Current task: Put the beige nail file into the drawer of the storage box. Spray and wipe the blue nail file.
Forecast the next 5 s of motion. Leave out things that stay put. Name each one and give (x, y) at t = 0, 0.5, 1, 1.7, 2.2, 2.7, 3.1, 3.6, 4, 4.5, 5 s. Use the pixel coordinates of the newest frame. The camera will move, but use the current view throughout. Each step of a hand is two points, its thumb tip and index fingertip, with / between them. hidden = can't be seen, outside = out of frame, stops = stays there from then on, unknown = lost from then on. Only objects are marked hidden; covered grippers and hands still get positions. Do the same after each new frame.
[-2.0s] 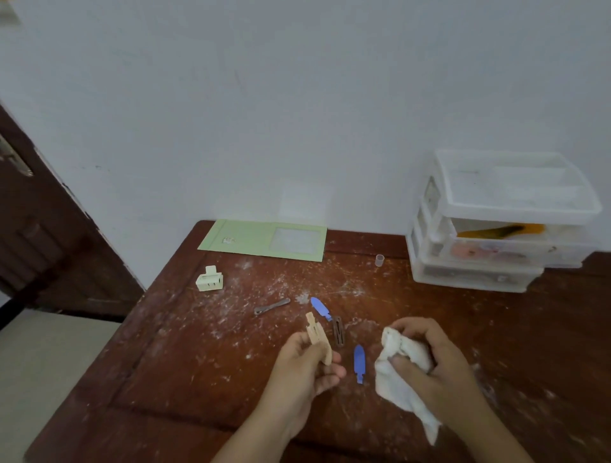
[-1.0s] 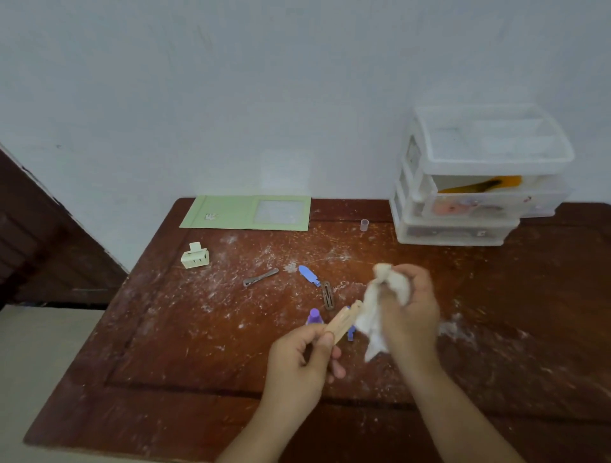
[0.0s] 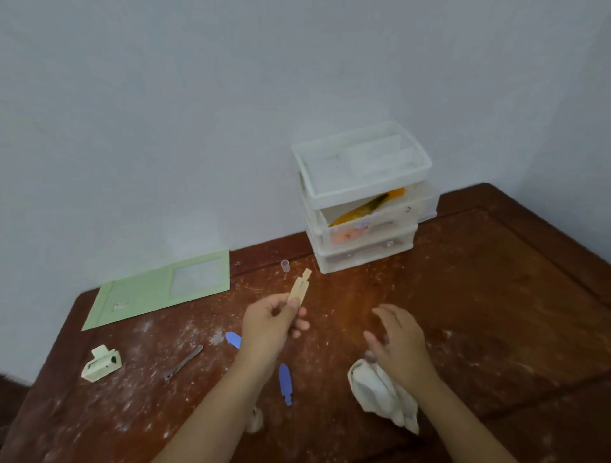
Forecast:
beige nail file: (299, 289) (371, 201) hidden hidden hidden hidden hidden hidden hidden hidden hidden
spray bottle with purple top: (254, 418) hidden hidden (244, 413) (319, 404) (349, 416) (332, 426) (289, 442) (285, 458) (285, 440) outside
blue nail file: (285, 384) (285, 384) (285, 384) (285, 384) (285, 384) (289, 380) (272, 409) (251, 436) (262, 447) (262, 458) (242, 450)
clear plastic drawer: (378, 219) (393, 204) (377, 218) stops
left hand: (296, 298)/(305, 297) (366, 194)/(368, 195) (341, 218)/(344, 210) outside/(172, 449) (220, 438)/(206, 407) (276, 393)/(277, 388) (267, 428)/(264, 429) outside/(232, 453) outside outside outside
right hand: (364, 334)/(369, 322) (378, 213)/(389, 215) (376, 218)/(388, 213) (223, 436)/(227, 393) (291, 418)/(314, 362) (331, 405)/(329, 364) (308, 435)/(296, 386) (270, 456)/(255, 411) outside/(239, 435) (272, 439)/(253, 395) outside/(219, 439)

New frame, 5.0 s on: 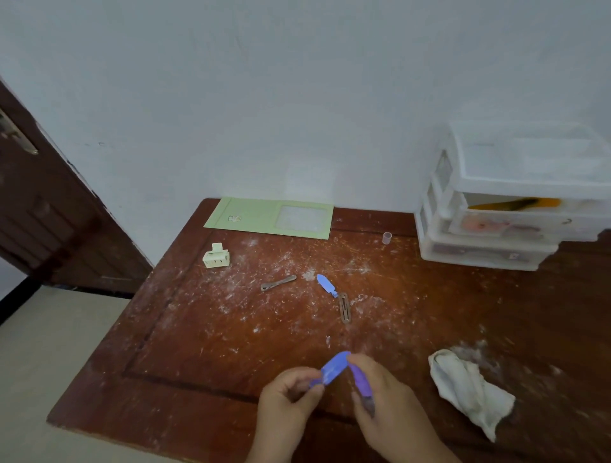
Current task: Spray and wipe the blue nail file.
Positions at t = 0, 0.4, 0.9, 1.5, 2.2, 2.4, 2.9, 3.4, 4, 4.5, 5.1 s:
white cloth: (470, 391) (470, 391) (470, 391) (470, 391) (455, 338) (388, 317) (385, 329) (423, 334) (401, 373) (401, 390) (407, 403)
spray bottle with purple top: (364, 389) (352, 390) (373, 374) (351, 359) (355, 346) stops
blue nail file: (333, 369) (332, 380) (333, 368) (313, 326) (362, 309) (360, 316) (353, 334) (353, 325) (362, 364) (368, 387) (375, 412)
left hand: (325, 386)/(329, 383) (326, 393)/(322, 373) (322, 385)/(322, 376) (302, 338)/(305, 328) (345, 320)/(349, 313) (363, 323)/(373, 323) (340, 331)/(351, 343) (327, 325)/(334, 332) (366, 370)/(364, 370) (379, 411)/(363, 390) (353, 395)/(363, 393)
right hand: (348, 393)/(330, 348) (343, 388)/(329, 345) (357, 372)/(355, 326) (326, 358)/(334, 347) (432, 328)/(436, 313) (384, 320)/(376, 303) (391, 327)/(368, 315) (418, 332)/(398, 314) (365, 352)/(375, 356) (360, 371)/(374, 376) (354, 379)/(370, 383)

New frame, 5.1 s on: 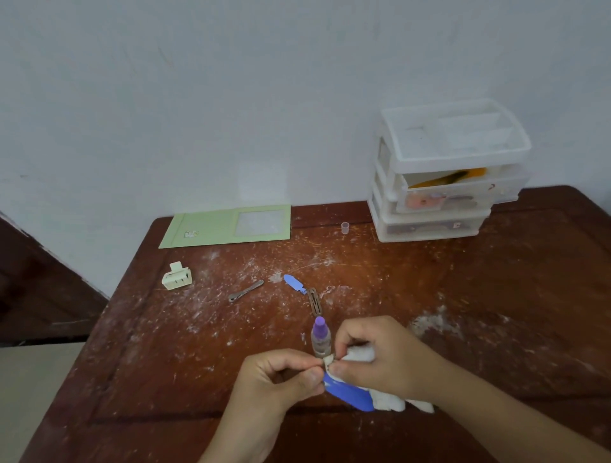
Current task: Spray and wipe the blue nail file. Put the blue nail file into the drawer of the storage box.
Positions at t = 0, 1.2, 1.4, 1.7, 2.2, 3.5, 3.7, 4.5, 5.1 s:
white cloth: (372, 377) (353, 365) (379, 361) (396, 378) (400, 337) (402, 362) (398, 340) (397, 336) (426, 358)
blue nail file: (347, 393) (324, 359) (334, 352) (340, 350) (336, 331) (327, 339) (345, 359) (371, 349) (394, 314)
left hand: (323, 382)/(331, 378) (317, 361)/(330, 366) (310, 362)/(321, 365) (323, 366)/(326, 364) (322, 354)/(327, 349) (326, 339)/(344, 326) (348, 353)/(354, 369) (370, 350)/(369, 376) (391, 314)/(406, 315)
right hand: (323, 367)/(337, 367) (331, 359)/(342, 355) (354, 347)/(362, 349) (358, 358)/(349, 353) (372, 331)/(382, 316) (377, 316)/(384, 319) (385, 311)/(389, 307) (404, 291)/(396, 305) (415, 307)/(418, 292)

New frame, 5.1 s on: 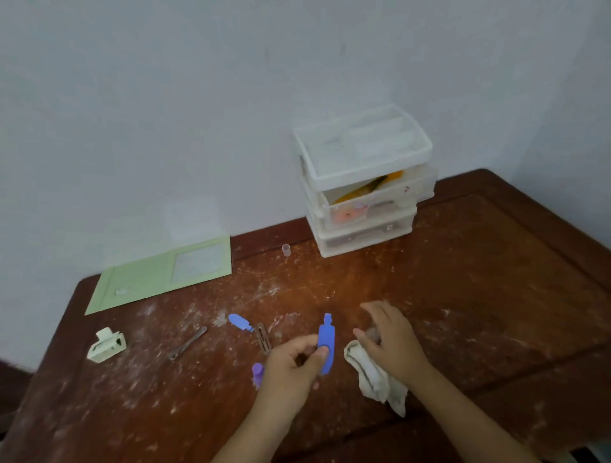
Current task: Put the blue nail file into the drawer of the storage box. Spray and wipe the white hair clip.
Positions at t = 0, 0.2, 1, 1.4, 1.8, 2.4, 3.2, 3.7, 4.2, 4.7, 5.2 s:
spray bottle with purple top: (259, 376) (259, 376) (259, 376) (259, 376) (250, 381) (182, 378) (197, 410) (280, 414) (298, 404) (305, 401) (323, 400)
blue nail file: (327, 345) (339, 268) (368, 202) (366, 207) stops
white hair clip: (107, 346) (107, 346) (107, 346) (107, 346) (107, 346) (116, 352) (171, 415) (242, 429) (268, 431) (268, 423) (268, 416)
left hand: (323, 346)/(336, 344) (338, 266)/(341, 253) (353, 194)/(349, 201) (234, 279)/(234, 267) (136, 397)/(125, 373) (98, 338)/(104, 335) (161, 429)/(157, 417) (232, 439)/(226, 439) (260, 437)/(256, 437) (256, 437)/(260, 433) (262, 431)/(279, 426)
right hand: (353, 327)/(358, 308) (373, 240)/(384, 221) (379, 200)/(387, 199) (309, 297)/(304, 275) (230, 393)/(228, 364) (169, 388)/(167, 344) (177, 442)/(157, 396) (271, 433)/(241, 410) (284, 409)/(257, 367) (295, 426)/(263, 383) (307, 425)/(290, 382)

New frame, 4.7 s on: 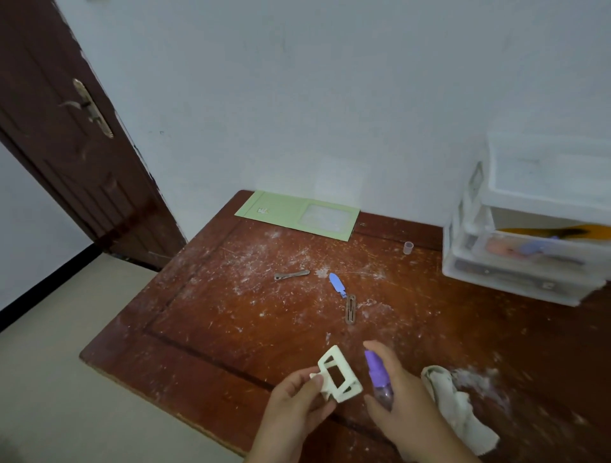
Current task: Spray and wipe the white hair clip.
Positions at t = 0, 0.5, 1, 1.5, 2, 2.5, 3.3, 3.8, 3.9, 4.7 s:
white cloth: (458, 410) (458, 410) (458, 410) (451, 371) (408, 360) (427, 357) (405, 358) (437, 360) (441, 364) (444, 347)
spray bottle with purple top: (380, 380) (397, 391) (371, 390) stops
white hair clip: (337, 374) (340, 369) (323, 350) (359, 330) (379, 329) (402, 327) (386, 311) (395, 322) (401, 328) (416, 326)
left hand: (323, 376)/(329, 375) (330, 375)/(345, 383) (313, 358)/(315, 356) (344, 332)/(348, 328) (388, 367)/(377, 337) (403, 344)/(415, 334) (377, 323)/(381, 319) (372, 311)/(392, 320) (379, 312)/(404, 325) (419, 362)/(421, 323)
right hand: (358, 394)/(352, 339) (370, 401)/(377, 355) (349, 398)/(361, 346) (441, 363)/(446, 333) (376, 359)/(369, 323) (410, 338)/(413, 335) (386, 340)/(383, 327) (424, 334)/(410, 311) (431, 341)/(412, 314) (420, 292)/(425, 310)

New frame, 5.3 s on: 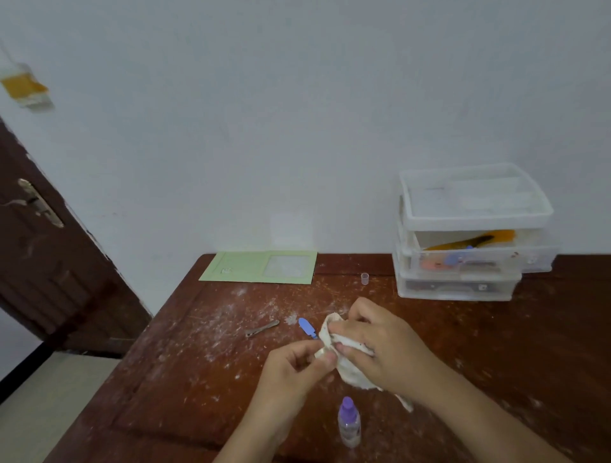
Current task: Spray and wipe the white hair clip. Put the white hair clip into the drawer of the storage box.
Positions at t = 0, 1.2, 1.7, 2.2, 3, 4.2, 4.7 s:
white cloth: (351, 355) (389, 398) (378, 370) (377, 378) (426, 411) stops
white hair clip: (325, 352) (336, 369) (327, 360) (346, 364) (385, 311) (535, 247) (522, 244)
left hand: (340, 351)/(351, 351) (360, 402)/(346, 340) (350, 386)/(329, 343) (368, 383)/(364, 338) (398, 318)/(373, 278) (542, 251)/(519, 255) (409, 265)/(402, 249)
right hand: (335, 346)/(322, 332) (352, 369)/(343, 362) (366, 337)/(366, 310) (351, 341)/(354, 354) (443, 320)/(449, 314) (529, 286)/(543, 266) (488, 257)/(505, 259)

